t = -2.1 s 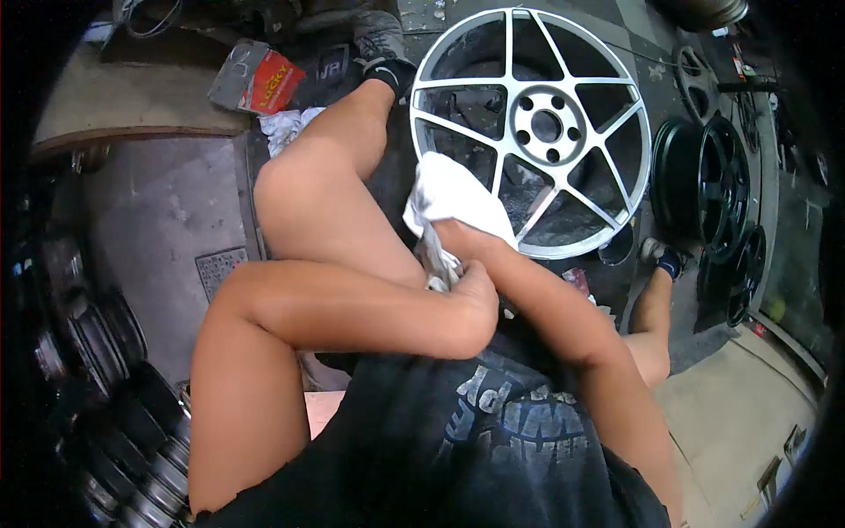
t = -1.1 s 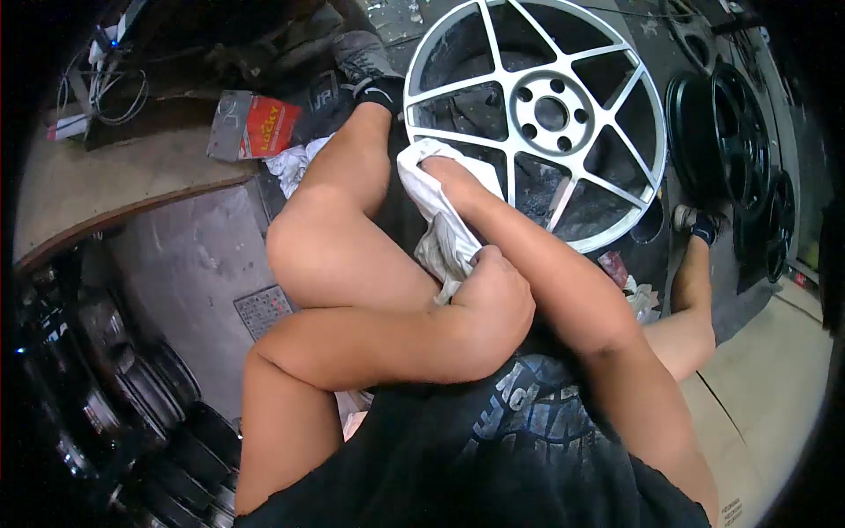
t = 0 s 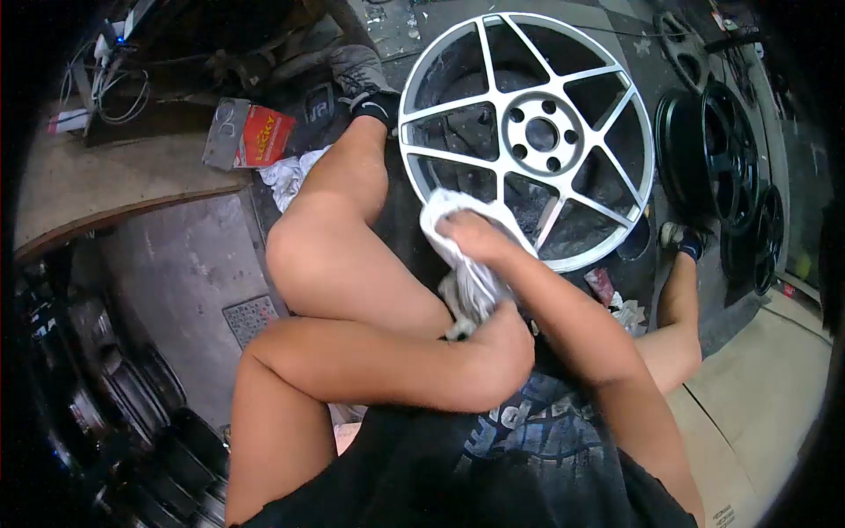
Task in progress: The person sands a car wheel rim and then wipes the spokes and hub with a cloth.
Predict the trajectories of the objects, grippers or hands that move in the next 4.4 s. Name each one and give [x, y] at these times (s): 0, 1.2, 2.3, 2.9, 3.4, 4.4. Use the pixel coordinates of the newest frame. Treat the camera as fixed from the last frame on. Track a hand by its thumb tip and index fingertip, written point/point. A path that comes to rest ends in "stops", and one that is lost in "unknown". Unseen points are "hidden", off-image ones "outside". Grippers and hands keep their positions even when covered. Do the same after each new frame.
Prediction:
stained white cloth: [469, 253] [500, 253] [455, 236] [520, 263] [521, 251] [522, 240]
left hand: [492, 360]/[493, 345] [526, 375]/[531, 372] [488, 350]/[490, 338] [510, 383]/[516, 373] [521, 367]/[520, 355] [519, 349]/[526, 341]
right hand: [433, 234]/[445, 235] [487, 257]/[502, 249] [411, 215]/[424, 222] [493, 280]/[503, 285] [488, 203]/[494, 217] [526, 170]/[512, 178]

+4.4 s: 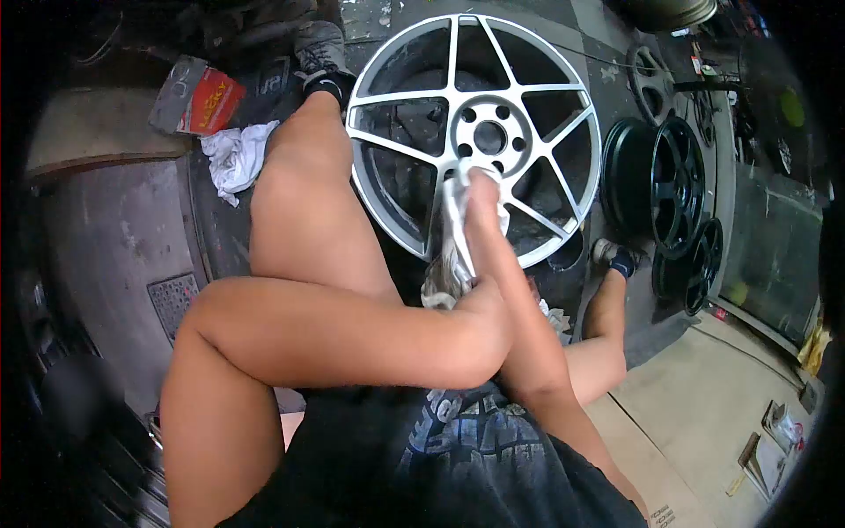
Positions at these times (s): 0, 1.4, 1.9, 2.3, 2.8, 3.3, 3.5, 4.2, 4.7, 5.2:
stained white cloth: [457, 238] [467, 256] [555, 279] [501, 278] [480, 281] [516, 267] [517, 277] [515, 243] [525, 226] [485, 215]
left hand: [446, 347]/[453, 339] [482, 383]/[481, 376] [515, 367]/[511, 357] [504, 382]/[499, 374] [514, 389]/[511, 383] [538, 374]/[533, 368] [536, 386]/[531, 379] [540, 348]/[536, 342] [525, 369]/[522, 359] [514, 378]/[510, 370]
right hand: [469, 169]/[453, 176] [443, 279]/[458, 269] [545, 281]/[549, 271] [488, 288]/[509, 286] [477, 310]/[489, 296] [517, 275]/[536, 265] [510, 288]/[531, 281] [547, 214]/[531, 202] [517, 217]/[495, 216] [452, 243]/[479, 245]

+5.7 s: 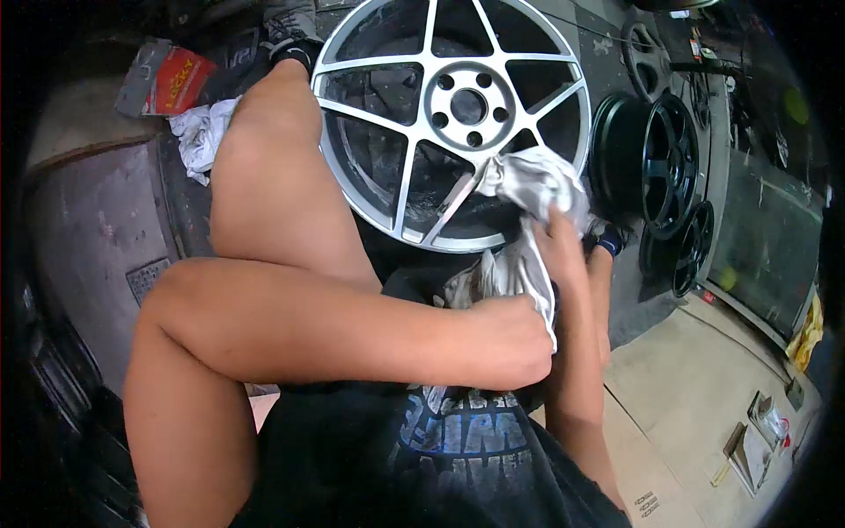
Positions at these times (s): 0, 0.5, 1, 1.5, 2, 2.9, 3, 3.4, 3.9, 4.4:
silver star-spoke wheel rim: [467, 107] [467, 107] [467, 107] [467, 107] [465, 103] [476, 125] stops
stained white cloth: [526, 218] [528, 206] [515, 197] [531, 192] [480, 215] [418, 226] [428, 255] [528, 260] [451, 237] [452, 238]
left hand: [521, 367]/[513, 359] [502, 337]/[497, 328] [507, 350]/[500, 342] [507, 315]/[503, 308] [415, 177]/[422, 160] [509, 151]/[510, 86] [530, 255]/[537, 190] [462, 395]/[468, 383] [465, 385]/[466, 374] [471, 375]/[467, 366]
right hand: [535, 224]/[538, 202] [519, 217]/[533, 207] [482, 197]/[494, 199] [501, 192]/[512, 186] [512, 173]/[522, 194] [438, 265]/[441, 254] [475, 290]/[470, 276] [529, 253]/[540, 239] [435, 274]/[452, 262] [449, 262]/[452, 258]

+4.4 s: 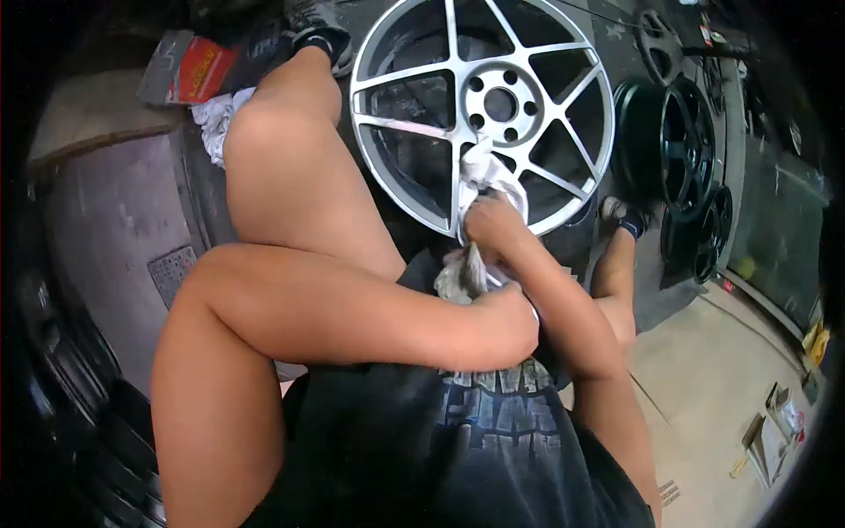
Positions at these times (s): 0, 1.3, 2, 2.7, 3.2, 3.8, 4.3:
stained white cloth: [481, 211] [513, 235] [536, 241] [560, 228] [557, 213] [511, 219] [474, 193]
left hand: [503, 345]/[498, 337] [533, 341]/[528, 337] [547, 347]/[544, 341] [565, 314]/[566, 306] [538, 287]/[535, 282] [482, 208]/[494, 173] [399, 144]/[394, 149]
right hand: [477, 238]/[479, 234] [512, 254]/[507, 236] [529, 268]/[541, 224] [587, 198]/[569, 192] [523, 158]/[545, 177] [505, 175]/[536, 174] [509, 168]/[534, 170]

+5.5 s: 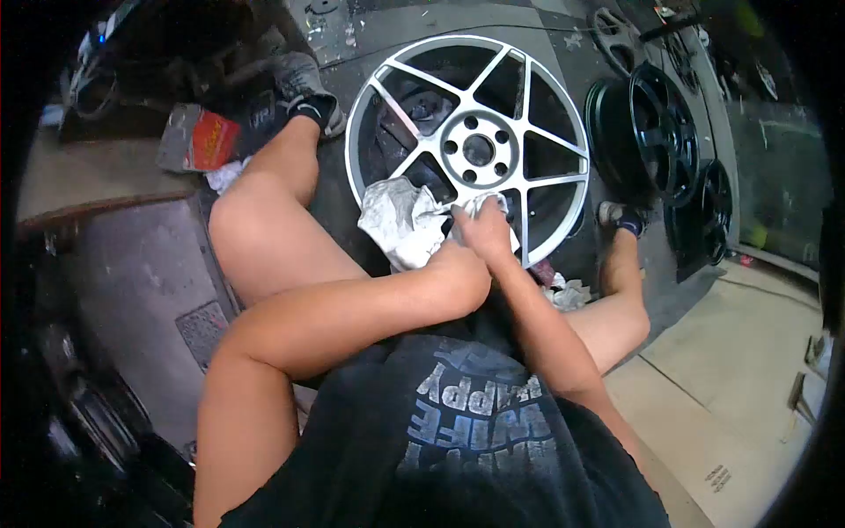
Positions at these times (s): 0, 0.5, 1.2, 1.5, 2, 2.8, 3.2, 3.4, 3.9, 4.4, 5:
stained white cloth: [420, 224] [460, 248] [495, 277] [502, 272] [535, 229] [530, 241] [552, 231] [552, 224] [553, 229] [557, 202] [516, 206]
left hand: [465, 290]/[460, 286] [492, 302]/[496, 293] [533, 357]/[531, 353] [542, 342]/[540, 338] [573, 269]/[575, 263] [560, 298]/[558, 295] [562, 290]/[557, 287] [574, 293]/[570, 289] [531, 331]/[524, 327] [493, 276]/[511, 256] [397, 204]/[399, 217]
right hand: [460, 209]/[483, 208] [465, 218]/[491, 215] [514, 283]/[511, 262] [520, 291]/[517, 269] [538, 213]/[553, 210] [541, 251]/[544, 244] [567, 207]/[570, 202] [570, 191]/[565, 195] [515, 246]/[535, 225] [543, 197]/[556, 173] [515, 169]/[536, 184]

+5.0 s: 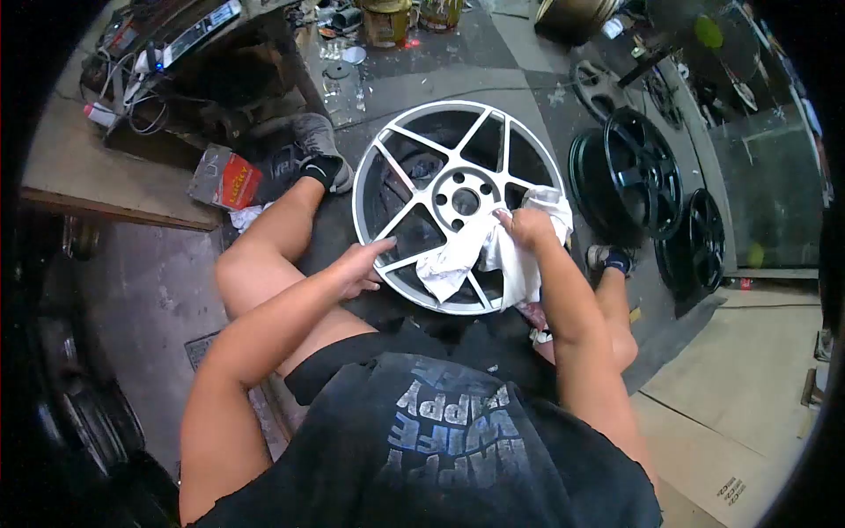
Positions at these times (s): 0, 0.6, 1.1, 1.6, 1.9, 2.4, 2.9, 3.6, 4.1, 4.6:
stained white cloth: [499, 248] [424, 258] [595, 230] [476, 250] [477, 254] [502, 281] [547, 247] [486, 292] [486, 274] [472, 237]
left hand: [392, 241]/[395, 256] [454, 124]/[458, 96] [535, 381]/[518, 377] [459, 364]/[462, 360] [460, 366]/[470, 357] [501, 384]/[504, 383] [532, 418]/[528, 407] [515, 378]/[511, 375] [510, 374]/[509, 372] [517, 356]/[516, 352]
right hand: [496, 214]/[517, 228] [454, 273]/[464, 272] [644, 242]/[618, 220] [448, 283]/[475, 276] [439, 269]/[461, 272] [522, 315]/[532, 308] [498, 280]/[514, 256] [534, 291]/[529, 282] [496, 277]/[502, 259] [478, 238]/[475, 221]

